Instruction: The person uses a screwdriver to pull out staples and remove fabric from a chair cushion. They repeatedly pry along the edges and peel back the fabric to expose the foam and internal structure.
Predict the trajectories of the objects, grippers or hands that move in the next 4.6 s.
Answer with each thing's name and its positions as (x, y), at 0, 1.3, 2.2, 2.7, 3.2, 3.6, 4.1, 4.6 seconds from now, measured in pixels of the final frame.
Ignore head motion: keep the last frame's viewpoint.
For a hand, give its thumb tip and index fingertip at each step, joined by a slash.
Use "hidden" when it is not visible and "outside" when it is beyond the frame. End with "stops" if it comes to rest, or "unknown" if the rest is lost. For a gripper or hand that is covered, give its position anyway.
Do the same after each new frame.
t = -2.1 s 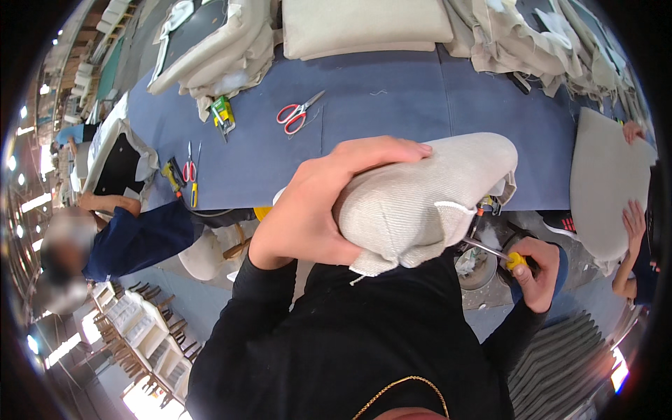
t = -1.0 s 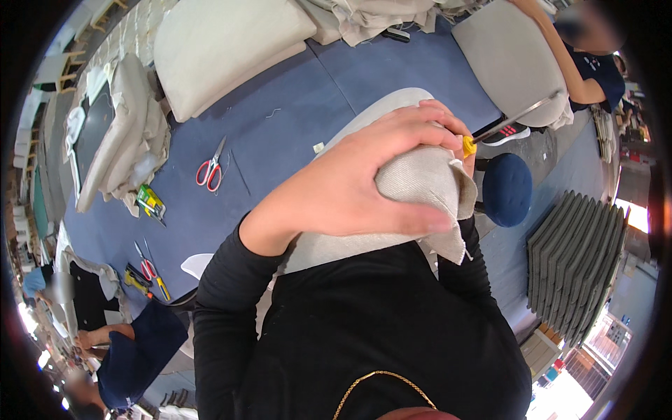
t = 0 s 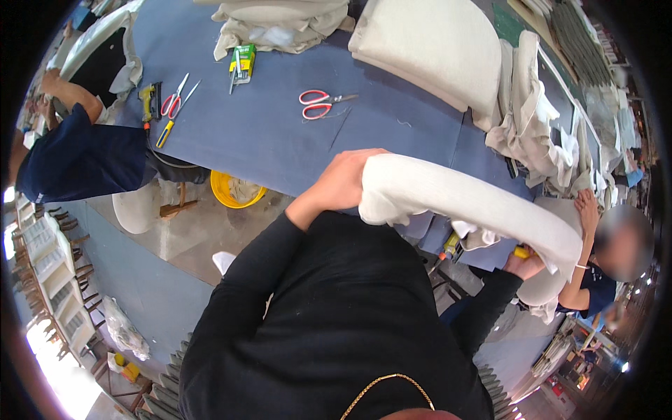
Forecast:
beige fabric-covered chair cushion: (472, 205) (486, 249) (495, 198) (465, 167) (460, 170) (474, 179) (469, 185) (463, 200)
yellow-handled screwdriver: (521, 252) (540, 267) (530, 195) (443, 193) (435, 180) (451, 192) (479, 257) (494, 281)
left hand: (389, 199)/(397, 163) (461, 299)/(507, 280) (469, 214)/(508, 162) (452, 87)/(463, 73) (460, 82)/(447, 80) (454, 137)/(455, 122) (432, 220)/(454, 141) (424, 243)/(454, 171)
right hand: (547, 250)/(544, 237) (530, 234)/(526, 224) (520, 212)/(528, 196) (442, 205)/(446, 189) (431, 191)/(438, 176) (445, 203)/(455, 187) (475, 265)/(482, 249) (489, 290)/(495, 273)

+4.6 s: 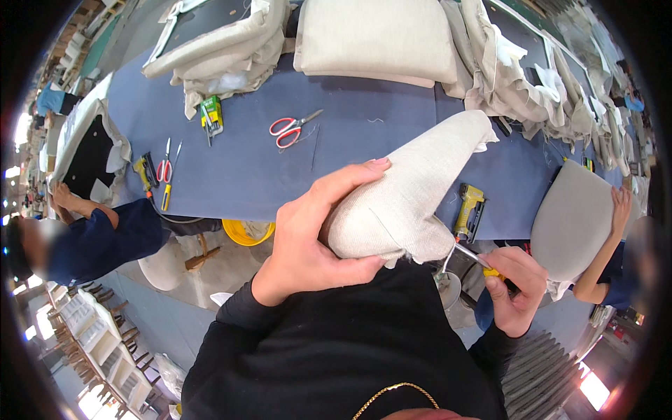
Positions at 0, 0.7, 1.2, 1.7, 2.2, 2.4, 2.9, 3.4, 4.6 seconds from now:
beige fabric-covered chair cushion: (404, 194) (413, 208) (420, 210) (429, 215) (423, 198) (436, 195) (452, 190) (463, 208) (431, 227)
yellow-handled screwdriver: (484, 266) (498, 293) (498, 299) (520, 191) (514, 180) (520, 189) (540, 192) (542, 211) (543, 217)
left hand: (379, 249)/(379, 169) (386, 272)/(395, 234) (388, 272)/(401, 230) (405, 270)/(440, 215) (441, 242)/(480, 188) (465, 235)/(485, 165) (434, 223)/(457, 169) (441, 247)/(477, 198) (416, 253)/(458, 206)
right hand: (481, 277)/(485, 257) (496, 300)/(497, 282) (502, 308)/(501, 291) (501, 194)/(493, 170) (495, 171)/(479, 154) (506, 173)/(489, 154) (520, 179)/(512, 163) (521, 196)/(517, 184) (527, 207)/(514, 197)

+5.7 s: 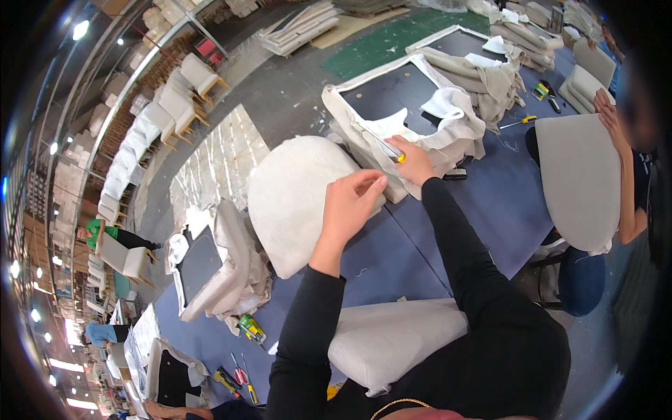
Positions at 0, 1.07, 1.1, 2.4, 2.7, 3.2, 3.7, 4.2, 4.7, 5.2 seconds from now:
beige fabric-covered chair cushion: (391, 338) (391, 338) (391, 338) (391, 338) (391, 338) (391, 338) (391, 338) (403, 346) (430, 340) (416, 344)
yellow-handled screwdriver: (392, 152) (432, 138) (432, 145) (372, 265) (377, 265) (375, 269) (405, 332) (469, 276) (488, 222) (436, 188)
tuft of white stuffing: hidden (386, 159) (386, 167) (345, 269) (351, 269) (352, 271) (241, 332) (328, 318) (364, 331) (361, 346)
small piece of white stuffing: hidden hidden hidden hidden hidden hidden (386, 348) (450, 279) (478, 206) (429, 178)
left hand: (380, 178)/(376, 175) (360, 176)/(359, 171) (361, 181)/(360, 176) (335, 267)/(335, 258) (336, 267)/(339, 258) (344, 271)/(342, 267) (238, 330)/(243, 322) (324, 312)/(336, 319) (361, 323)/(370, 330) (360, 342)/(366, 345)
right hand: (391, 156)/(384, 143) (398, 126)/(395, 138) (394, 134)/(393, 146) (346, 274)/(348, 268) (347, 279)/(354, 272) (349, 282)/(356, 283) (390, 355)/(398, 346) (450, 278)/(442, 265) (480, 201)/(483, 207) (437, 174)/(437, 177)

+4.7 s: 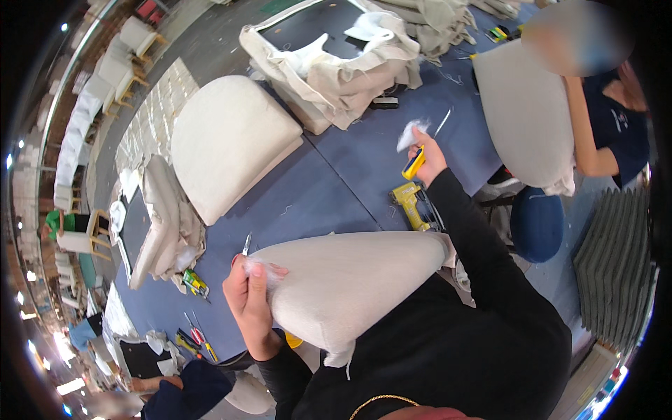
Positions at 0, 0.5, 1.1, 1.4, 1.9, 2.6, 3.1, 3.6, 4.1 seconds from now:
beige fabric-covered chair cushion: (352, 281) (335, 286) (333, 293) (321, 285) (314, 315) (314, 315) (314, 315) (299, 257) (308, 254)
yellow-handled screwdriver: (422, 152) (367, 118) (371, 86) (389, 113) (250, 240) (245, 210) (228, 158) (184, 195) (245, 241)
tuft of white stuffing: (262, 273) (258, 290) (255, 291) (238, 256) (240, 255) (240, 197) (242, 161) (256, 200) (275, 245)
small piece of white stuffing: (411, 134) (358, 107) hidden hidden hidden hidden hidden hidden hidden
left hand: (256, 263)/(271, 272) (253, 285)/(268, 288) (248, 288)/(263, 287) (237, 257)/(248, 268) (216, 244)/(250, 250) (256, 218)/(243, 204) (245, 168)/(237, 162) (199, 199)/(194, 191) (269, 251)/(261, 236)
right hand: (412, 130)/(416, 135) (367, 103)/(368, 107) (376, 70)/(369, 73) (380, 89)/(377, 89) (231, 257)/(220, 242) (301, 110)/(304, 97) (269, 248)/(251, 199) (307, 238)/(268, 234) (257, 185)/(266, 177)

